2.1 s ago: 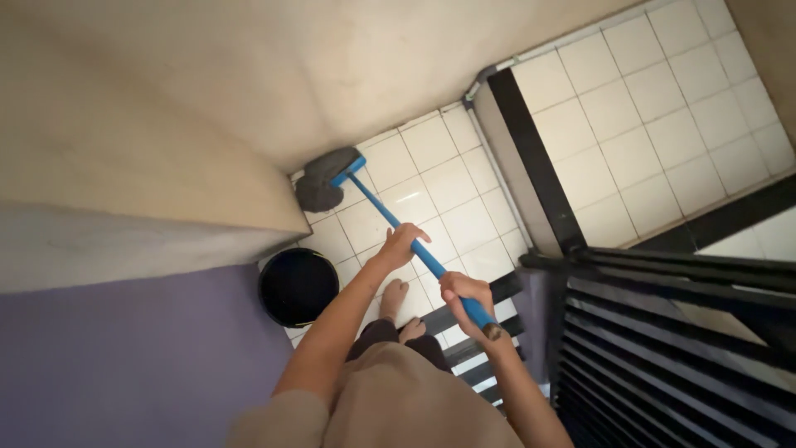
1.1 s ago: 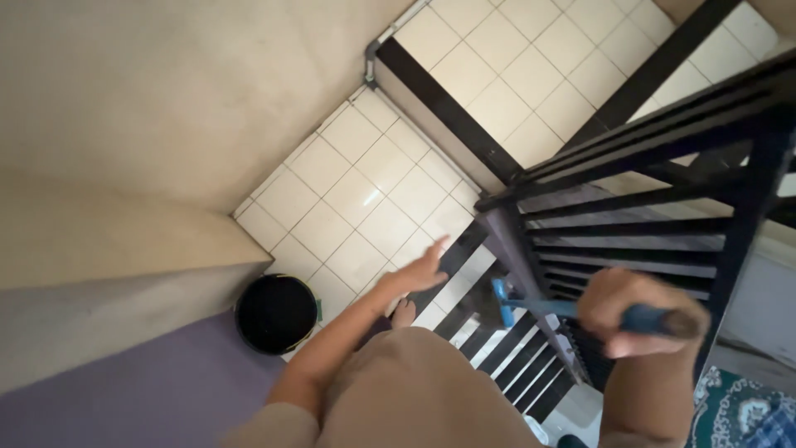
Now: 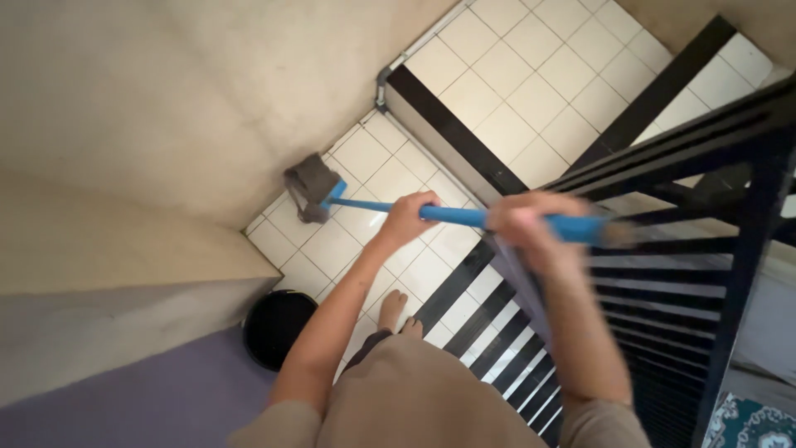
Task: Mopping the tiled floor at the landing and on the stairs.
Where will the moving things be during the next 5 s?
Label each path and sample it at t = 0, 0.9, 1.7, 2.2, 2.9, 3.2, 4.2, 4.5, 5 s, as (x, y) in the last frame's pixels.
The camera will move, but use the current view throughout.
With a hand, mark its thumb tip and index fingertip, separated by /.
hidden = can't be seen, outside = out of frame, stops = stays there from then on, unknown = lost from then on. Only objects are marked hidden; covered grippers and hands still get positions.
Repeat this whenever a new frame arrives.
blue-handled string mop: (379, 207) (364, 210) (446, 125) (499, 181) (455, 144) (484, 165) (548, 220) (525, 172) (494, 182)
left hand: (438, 219)/(433, 213) (406, 212)/(405, 209) (464, 178)/(472, 179) (515, 233)/(527, 230) (452, 190)/(458, 190) (485, 210)/(492, 210) (593, 274)/(600, 274) (522, 216)/(532, 213) (496, 225)/(496, 220)
right hand: (521, 214)/(535, 240) (452, 213)/(452, 217) (512, 179)/(504, 182) (595, 201)/(589, 223) (505, 213)/(506, 223) (546, 232)/(543, 242) (742, 418)/(730, 422) (628, 278)/(618, 290) (542, 251)/(545, 260)

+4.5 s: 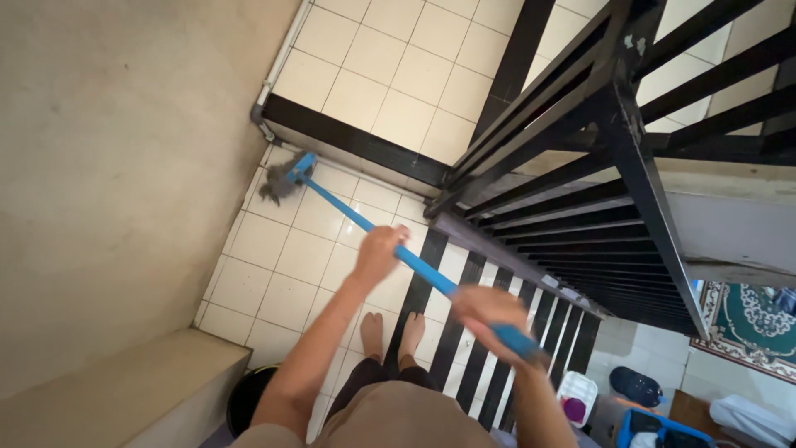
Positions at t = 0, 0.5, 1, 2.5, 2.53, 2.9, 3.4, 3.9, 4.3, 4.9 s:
blue-handled string mop: (362, 221) (355, 229) (458, 282) (359, 227) (363, 228) (426, 247) (520, 304) (471, 261) (406, 234) (297, 178)
left hand: (402, 246)/(408, 241) (394, 254)/(392, 249) (492, 309)/(493, 305) (396, 251)/(393, 238) (399, 252)/(396, 241) (464, 278)/(466, 268) (571, 343)/(576, 339) (521, 291)/(526, 282) (442, 260)/(444, 253) (339, 196)/(337, 191)
right hand: (468, 324)/(471, 332) (404, 303)/(411, 310) (514, 337)/(510, 343) (403, 306)/(418, 312) (405, 308)/(420, 313) (482, 316)/(484, 329) (627, 348)/(621, 369) (603, 321)/(605, 347) (469, 293)/(475, 307) (353, 220)/(352, 216)

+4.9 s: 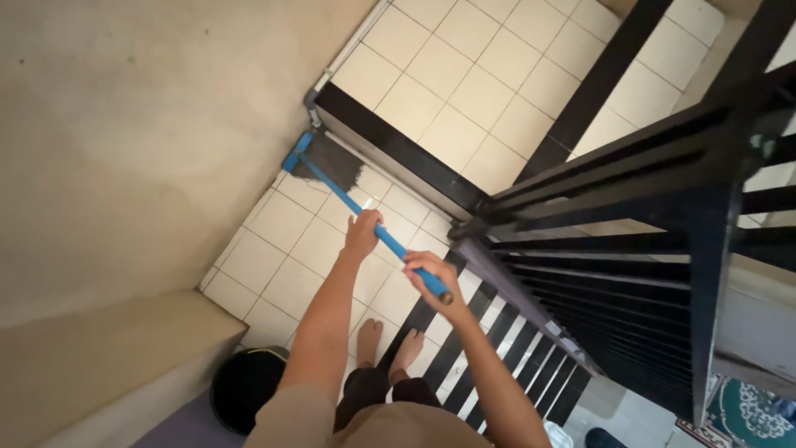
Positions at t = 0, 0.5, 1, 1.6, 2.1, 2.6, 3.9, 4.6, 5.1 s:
blue-handled string mop: (352, 205) (305, 251) (303, 261) (364, 205) (421, 246) (371, 212) (460, 278) (336, 296) (267, 352)
left hand: (383, 225)/(382, 221) (347, 254)/(345, 246) (351, 248)/(354, 241) (396, 230)/(408, 224) (454, 276)/(461, 271) (400, 240)/(403, 238) (505, 295)/(506, 287) (395, 268)/(391, 264) (326, 305)/(322, 301)
right hand: (407, 271)/(407, 267) (384, 264)/(378, 263) (391, 264)/(385, 264) (435, 269)/(431, 268) (490, 321)/(482, 325) (434, 285)/(432, 291) (573, 323)/(563, 326) (417, 290)/(414, 298) (325, 341)/(331, 351)

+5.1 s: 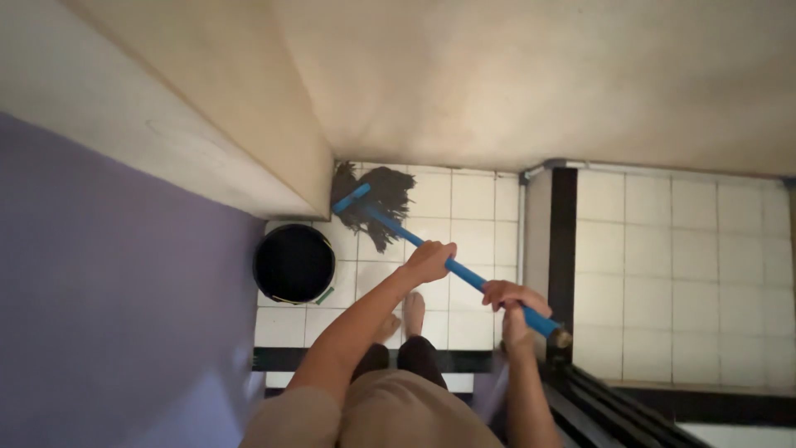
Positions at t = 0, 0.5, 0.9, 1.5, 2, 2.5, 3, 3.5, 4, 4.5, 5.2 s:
blue-handled string mop: (412, 239) (363, 191) (345, 139) (366, 55) (360, 38) (350, 43) (345, 48) (346, 47) (358, 59) (364, 60) (368, 76)
left hand: (449, 262)/(451, 257) (413, 204)/(414, 199) (394, 127)/(389, 120) (385, 67)/(378, 61) (381, 45)/(374, 49) (371, 49)/(364, 53) (367, 54)/(362, 54) (371, 55)/(363, 54) (380, 66)/(372, 65) (389, 69)/(383, 64) (386, 86)/(377, 73)
right hand: (508, 292)/(498, 300) (441, 208)/(433, 218) (385, 94)/(381, 102) outside outside outside outside outside/(283, 1) (307, 14)/(300, 20) outside (364, 31)/(358, 37)

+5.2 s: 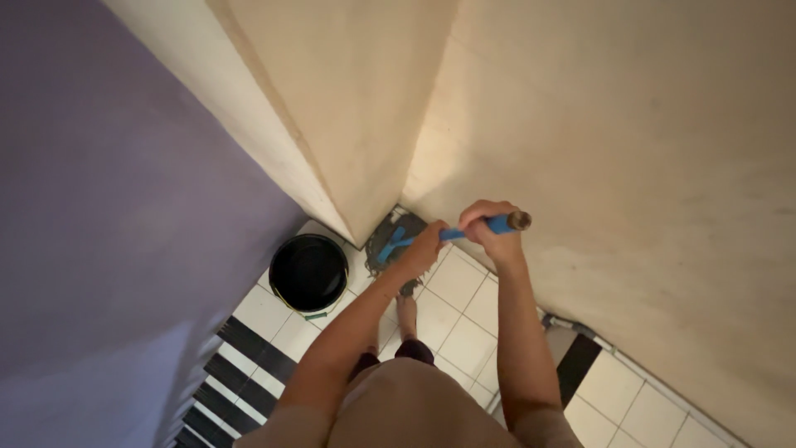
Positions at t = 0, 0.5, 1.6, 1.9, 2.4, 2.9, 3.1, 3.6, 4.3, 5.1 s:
blue-handled string mop: (443, 235) (432, 257) (477, 327) (515, 376) (506, 362) (433, 268) (428, 272) (501, 350) (486, 348) (423, 274)
left hand: (445, 239)/(446, 225) (428, 263)/(434, 254) (466, 368)/(470, 366) (492, 413)/(498, 415) (491, 409)/(491, 407) (420, 299)/(427, 298) (413, 304)/(422, 300) (476, 388)/(484, 384) (470, 385)/(473, 387) (419, 307)/(424, 301)
right hand: (473, 224)/(467, 226) (472, 265)/(466, 268) (537, 414)/(533, 419) outside outside (501, 354)/(487, 356) (486, 355)/(480, 362) outside outside (511, 337)/(511, 346)

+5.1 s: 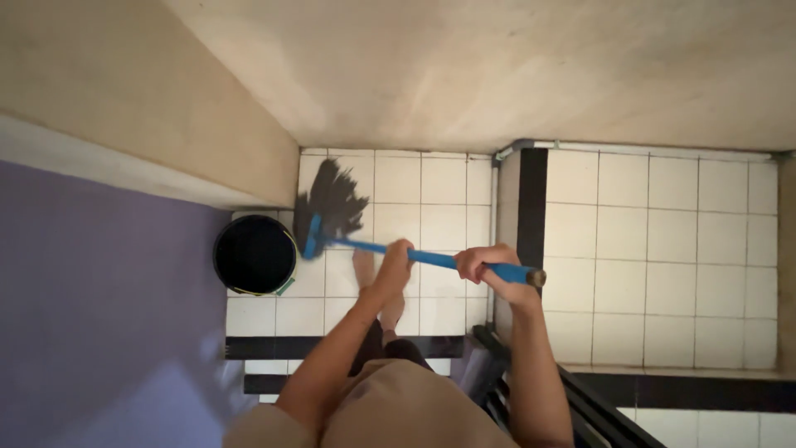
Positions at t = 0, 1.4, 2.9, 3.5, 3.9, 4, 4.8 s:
blue-handled string mop: (376, 248) (360, 303) (301, 356) (358, 283) (390, 276) (394, 273) (407, 284)
left hand: (413, 257)/(413, 250) (409, 284)/(406, 274) (355, 338)/(355, 326) (399, 293)/(403, 290) (416, 292)/(423, 289) (421, 291)/(427, 288) (430, 290)/(435, 285)
right hand: (473, 270)/(477, 280) (455, 295)/(454, 303) (376, 360)/(370, 373) (403, 386)/(401, 394) (445, 376)/(438, 379) (452, 369)/(445, 371) (516, 417)/(501, 391)

